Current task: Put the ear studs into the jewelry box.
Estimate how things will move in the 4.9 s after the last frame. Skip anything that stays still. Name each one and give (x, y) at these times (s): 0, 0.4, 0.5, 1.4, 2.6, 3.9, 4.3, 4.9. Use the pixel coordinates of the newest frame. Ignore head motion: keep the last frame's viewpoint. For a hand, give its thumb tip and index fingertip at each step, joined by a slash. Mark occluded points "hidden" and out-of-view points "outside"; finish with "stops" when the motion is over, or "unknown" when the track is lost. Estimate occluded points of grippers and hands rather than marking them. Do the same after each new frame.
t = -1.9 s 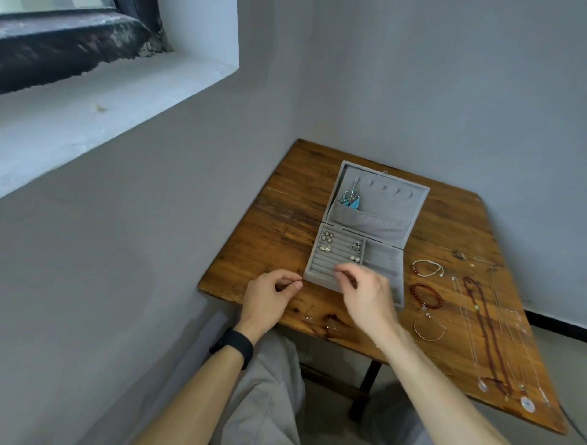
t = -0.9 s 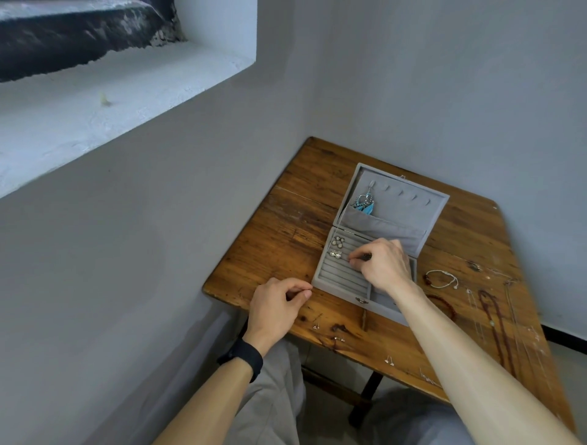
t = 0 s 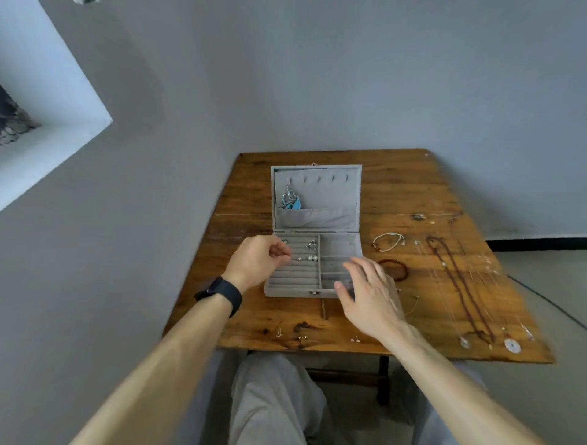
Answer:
small silver ear stud: (352, 339) (352, 339) (352, 339) (352, 339) (352, 339) (355, 339) (353, 336) (304, 272)
small silver ear stud: (358, 340) (358, 340) (358, 340) (358, 340) (358, 340) (360, 339) (358, 335) (328, 284)
left hand: (290, 256)/(291, 253) (295, 257)/(294, 256) (296, 257)/(294, 256) (298, 256)/(297, 254) (294, 262)/(304, 255) (350, 340)/(353, 338) (348, 335)/(348, 333) (303, 268)/(303, 269)
right hand: (338, 282)/(345, 263) (341, 283)/(346, 271) (342, 283)/(346, 272) (341, 284)/(346, 270) (341, 284)/(346, 270) (364, 346)/(364, 338) (363, 342)/(363, 336) (334, 285)/(331, 285)

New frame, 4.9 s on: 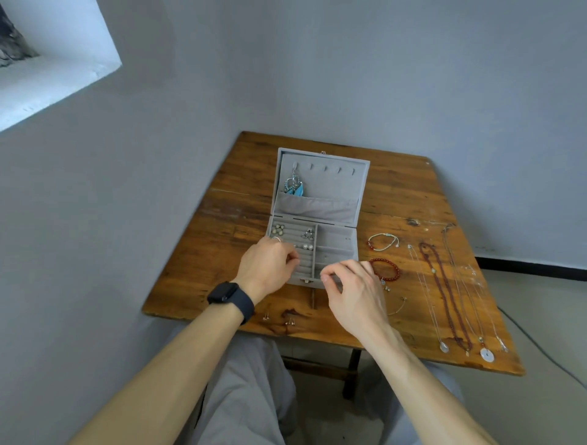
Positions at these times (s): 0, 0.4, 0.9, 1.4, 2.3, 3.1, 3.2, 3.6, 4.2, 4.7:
small silver ear stud: (322, 274) (315, 264) (307, 263) (306, 260) (307, 267) (307, 267) (307, 267) (307, 267) (307, 267) hidden
tiny metal ball ear stud: (286, 323) (286, 323) (286, 323) (286, 323) (290, 322) (266, 265) (267, 257) (269, 258) (270, 259) hidden
tiny metal ball ear stud: (293, 323) (293, 323) (293, 323) (293, 323) (296, 322) (299, 314) (303, 314) (304, 317) (305, 316) (292, 267)
left hand: (298, 256)/(298, 257) (299, 259)/(300, 262) (299, 259)/(297, 250) (299, 260)/(297, 261) (287, 326)/(287, 316) (264, 266)/(263, 262) (266, 255)/(265, 251) (273, 257)/(270, 255) (274, 258)/(270, 241) (266, 272)/(258, 245)
right hand: (327, 277)/(324, 276) (319, 266)/(316, 266) (313, 260)/(307, 256) (311, 261)/(306, 250) (302, 331)/(304, 318) (304, 318)/(301, 313) (307, 316)/(304, 311) (308, 319)/(303, 316) (310, 319)/(305, 316) (294, 268)/(289, 267)

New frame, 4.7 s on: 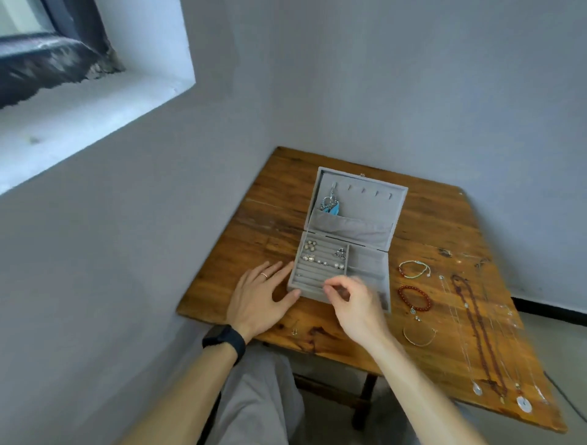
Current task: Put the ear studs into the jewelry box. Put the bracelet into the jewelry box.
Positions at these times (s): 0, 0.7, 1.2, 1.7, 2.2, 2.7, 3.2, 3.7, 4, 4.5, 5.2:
tiny metal ball ear stud: (325, 284) (304, 274) stops
white cord bracelet: (414, 269) (414, 269) (414, 269) (414, 269) (416, 271) (414, 265) (378, 254) (376, 249) (367, 261) (362, 263) (362, 263)
red bead bracelet: (415, 298) (415, 298) (415, 298) (415, 298) (415, 298) (412, 294) (414, 292) (413, 291) (413, 292) (414, 286) (360, 253)
left hand: (298, 286)/(291, 259) (295, 286)/(289, 256) (296, 287)/(290, 257) (358, 279)/(355, 256) (410, 267)/(416, 263) (410, 257)/(405, 252) (375, 245)/(375, 239) (370, 238)/(371, 234) (351, 259)/(359, 256) (344, 252)/(346, 230) (328, 288)/(296, 242)
right hand: (326, 286)/(322, 284) (305, 269)/(304, 269) (317, 275)/(317, 272) (427, 335)/(428, 326) (444, 307)/(432, 290) (432, 301)/(426, 296) (432, 304)/(427, 298) (432, 305)/(427, 295) (431, 304)/(427, 296) (431, 291)/(429, 291) (373, 244)/(371, 246)

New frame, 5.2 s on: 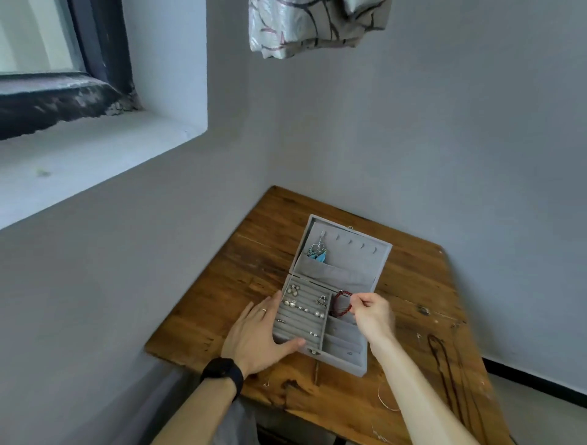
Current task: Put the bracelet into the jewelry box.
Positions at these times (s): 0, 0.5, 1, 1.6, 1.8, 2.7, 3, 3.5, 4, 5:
thin silver bangle: (389, 396) (389, 396) (389, 396) (388, 394) (393, 395) (339, 318) (342, 335) (340, 335) stops
left hand: (305, 338)/(279, 286) (304, 337)/(278, 285) (305, 337)/(285, 289) (377, 385)/(381, 346) (375, 378)/(377, 339) (289, 329)/(279, 290) stops
right hand: (354, 295)/(352, 297) (356, 316)/(353, 312) (416, 384)/(415, 373) (410, 393)/(408, 385) (414, 381)/(412, 382) (354, 313)/(349, 313) (357, 334)/(354, 334) (352, 338)/(349, 333) (350, 341)/(346, 334) (342, 343)/(340, 334)

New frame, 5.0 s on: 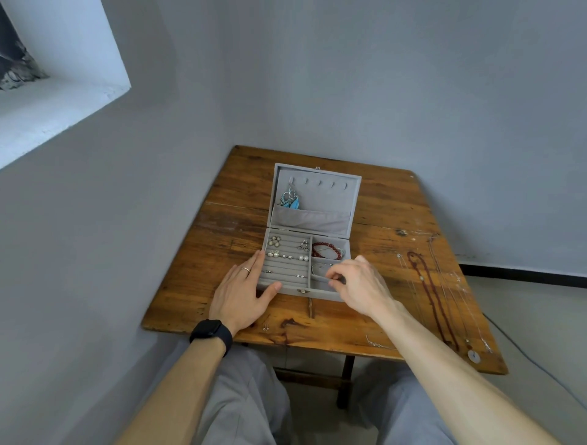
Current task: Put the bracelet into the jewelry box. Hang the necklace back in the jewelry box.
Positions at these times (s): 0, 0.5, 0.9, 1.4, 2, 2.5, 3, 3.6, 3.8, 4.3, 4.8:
thin silver pendant necklace: (415, 298) (415, 298) (415, 298) (415, 298) (415, 298) (415, 298) (415, 298) (415, 298) (415, 298) (421, 294) (445, 292)
left hand: (277, 280)/(260, 245) (278, 280)/(261, 247) (279, 280)/(260, 246) (317, 275)/(314, 254) (323, 276)/(319, 274) (323, 278)/(320, 275) (319, 277)/(318, 277) (435, 323)/(442, 311) (443, 333)/(445, 327) (442, 333)/(441, 336) (450, 302)/(447, 298)
right hand: (329, 277)/(327, 270) (330, 279)/(325, 274) (342, 283)/(337, 270) (367, 297)/(371, 279) (352, 295)/(352, 277) (352, 293)/(352, 275) (355, 301)/(357, 280) (438, 357)/(443, 352) (432, 354)/(437, 350) (438, 345)/(444, 346) (460, 297)/(461, 295)

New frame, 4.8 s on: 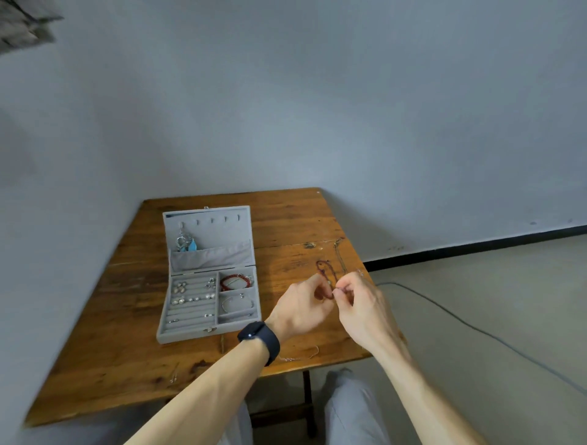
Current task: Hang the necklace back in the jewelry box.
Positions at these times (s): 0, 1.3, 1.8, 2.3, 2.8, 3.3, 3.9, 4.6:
thin silver pendant necklace: (333, 291) (310, 240) (283, 261) (245, 269) (212, 232) (192, 209) (204, 204) (208, 216)
left hand: (332, 298)/(331, 296) (290, 241)/(292, 248) (228, 246)/(235, 246) (187, 257)/(190, 262) (162, 207)/(170, 201) (151, 172)/(157, 173) (183, 171)/(192, 173) (201, 205)/(205, 205)
right hand: (339, 291)/(340, 290) (331, 238)/(331, 239) (320, 274)/(319, 274) (275, 276)/(276, 275) (245, 260)/(246, 258) (216, 237)/(215, 237) (205, 245)/(211, 239) (206, 213)/(203, 212)

